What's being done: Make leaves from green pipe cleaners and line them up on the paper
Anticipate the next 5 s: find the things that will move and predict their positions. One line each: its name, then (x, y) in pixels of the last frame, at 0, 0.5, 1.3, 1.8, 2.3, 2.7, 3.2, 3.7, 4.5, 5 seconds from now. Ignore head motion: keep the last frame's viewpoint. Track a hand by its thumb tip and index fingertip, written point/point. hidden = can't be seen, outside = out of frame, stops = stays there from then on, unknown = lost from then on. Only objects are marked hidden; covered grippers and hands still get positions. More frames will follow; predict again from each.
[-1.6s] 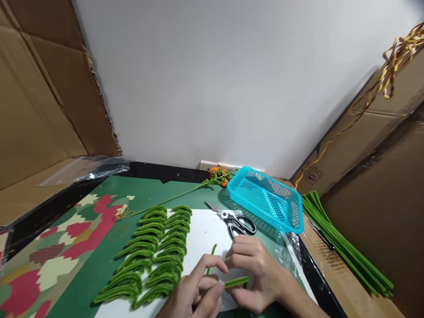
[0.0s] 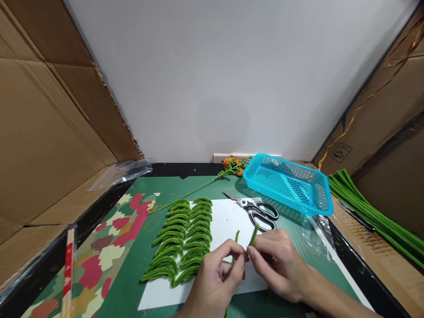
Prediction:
short green pipe cleaner: (252, 238) (265, 253) (262, 272) (262, 269) (269, 262) (267, 268) (267, 269) (266, 268) (263, 264) (264, 265)
left hand: (247, 255)/(244, 267) (249, 255)/(248, 266) (247, 251)/(245, 260) (242, 249)/(243, 267) (242, 250)/(244, 258) (246, 255)/(246, 262) (247, 253)/(245, 264) (247, 252)/(248, 264) (244, 248)/(243, 257) (246, 251)/(246, 260)
right hand: (251, 252)/(263, 272) (251, 251)/(264, 271) (250, 255)/(261, 279) (251, 255)/(264, 278) (257, 252)/(259, 268) (256, 259)/(260, 275) (256, 259)/(266, 279) (253, 257)/(269, 280) (252, 255)/(254, 267) (252, 255)/(259, 271)

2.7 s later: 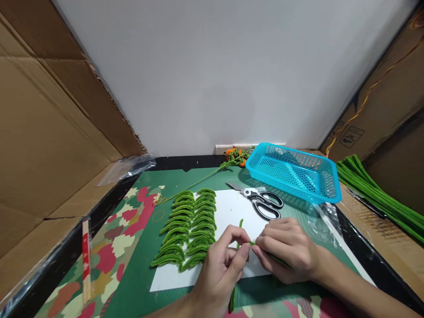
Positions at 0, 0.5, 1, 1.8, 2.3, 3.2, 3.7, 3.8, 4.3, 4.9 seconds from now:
short green pipe cleaner: (269, 254) (269, 255) (268, 255) (265, 251) (266, 251) (250, 236) (250, 238) (250, 238) (257, 242) (267, 243)
right hand: (258, 247)/(262, 261) (257, 246)/(268, 264) (255, 244)/(271, 266) (253, 242)/(256, 253) (254, 242)/(261, 257) (254, 239)/(250, 244) (256, 241)/(249, 246) (256, 240)/(251, 248) (258, 244)/(262, 260) (257, 248)/(259, 260)

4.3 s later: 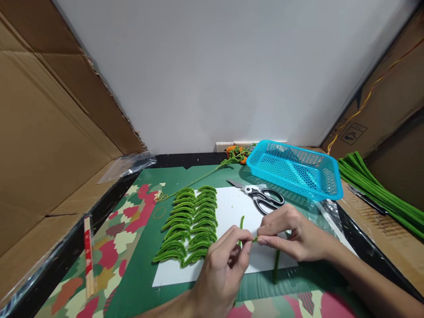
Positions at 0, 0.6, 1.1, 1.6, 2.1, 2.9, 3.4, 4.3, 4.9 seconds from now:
short green pipe cleaner: (258, 238) (269, 239) (270, 238) (267, 239) (265, 241) (262, 227) (257, 215) (262, 240) (255, 224)
left hand: (249, 242)/(255, 249) (252, 242)/(253, 246) (252, 239)/(251, 248) (249, 237)/(249, 251) (246, 237)/(247, 252) (245, 233)/(245, 242) (246, 233)/(246, 235) (267, 260)/(255, 219) (254, 241)/(251, 220)
right hand: (259, 240)/(264, 255) (259, 244)/(260, 256) (258, 244)/(259, 255) (257, 247)/(257, 259) (255, 248)/(255, 260) (259, 234)/(258, 241) (257, 216)/(252, 221) (257, 240)/(247, 241) (260, 234)/(264, 249)

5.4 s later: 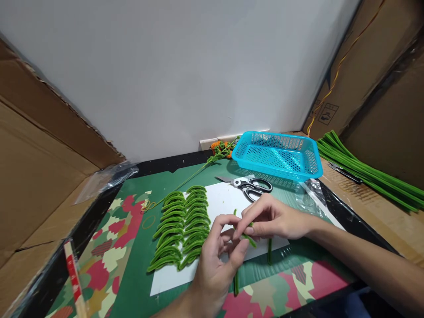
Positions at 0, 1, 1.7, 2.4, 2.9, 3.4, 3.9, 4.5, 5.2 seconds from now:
short green pipe cleaner: (249, 237) (242, 228) (241, 227) (243, 224) (247, 232) (247, 234) (249, 235) (244, 230) (239, 230)
left hand: (246, 237)/(241, 225) (243, 228)/(244, 239) (244, 228)/(238, 233) (244, 231)/(240, 234) (253, 241)/(250, 235) (256, 246)/(255, 250) (257, 245)/(255, 248) (240, 230)/(243, 238) (239, 229)/(242, 246)
right hand: (246, 236)/(234, 240) (244, 224)/(230, 221) (245, 227)/(245, 233) (246, 224)/(245, 220) (248, 229)/(243, 229) (245, 222)/(232, 205) (250, 238)/(246, 235) (246, 232)/(247, 233) (252, 233)/(241, 234)

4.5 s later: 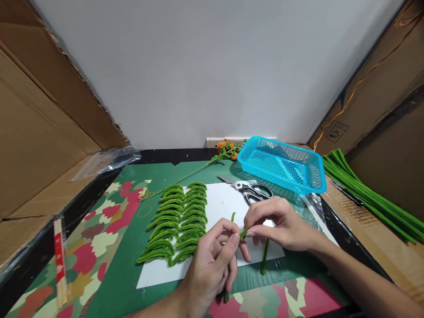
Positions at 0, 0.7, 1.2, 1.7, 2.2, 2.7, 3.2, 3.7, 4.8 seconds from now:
short green pipe cleaner: (244, 233) (239, 232) (240, 234) (236, 237) (238, 236) (238, 221) (238, 223) (240, 220) (239, 229)
left hand: (240, 232)/(240, 241) (239, 231)/(239, 250) (241, 235)/(238, 253) (239, 239)/(235, 253) (241, 238)/(240, 248) (233, 229)/(241, 226) (240, 228)/(237, 236) (235, 226)/(236, 233) (240, 224)/(236, 238)
right hand: (246, 235)/(247, 237) (252, 237)/(241, 237) (248, 231)/(244, 238) (244, 239)/(241, 240) (240, 237)/(247, 241) (243, 223)/(246, 227) (239, 225)/(244, 234) (240, 217)/(242, 229) (247, 231)/(243, 238)

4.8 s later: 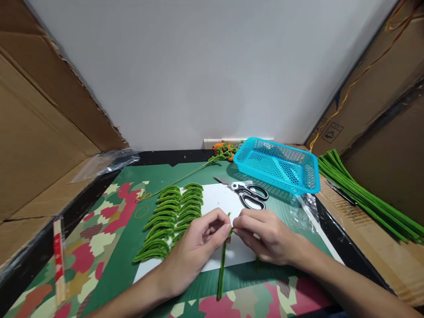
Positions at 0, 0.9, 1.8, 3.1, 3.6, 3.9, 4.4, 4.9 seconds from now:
left hand: (232, 225)/(229, 239) (229, 227)/(225, 237) (228, 230)/(220, 242) (222, 245)/(228, 240) (235, 226)/(230, 241) (233, 229)/(224, 243) (225, 232)/(223, 248) (230, 226)/(230, 241)
right hand: (239, 232)/(235, 239) (236, 237)/(231, 240) (237, 233)/(232, 239) (230, 227)/(240, 238) (238, 231)/(236, 236) (239, 231)/(234, 235) (236, 231)/(231, 237) (240, 229)/(231, 227)

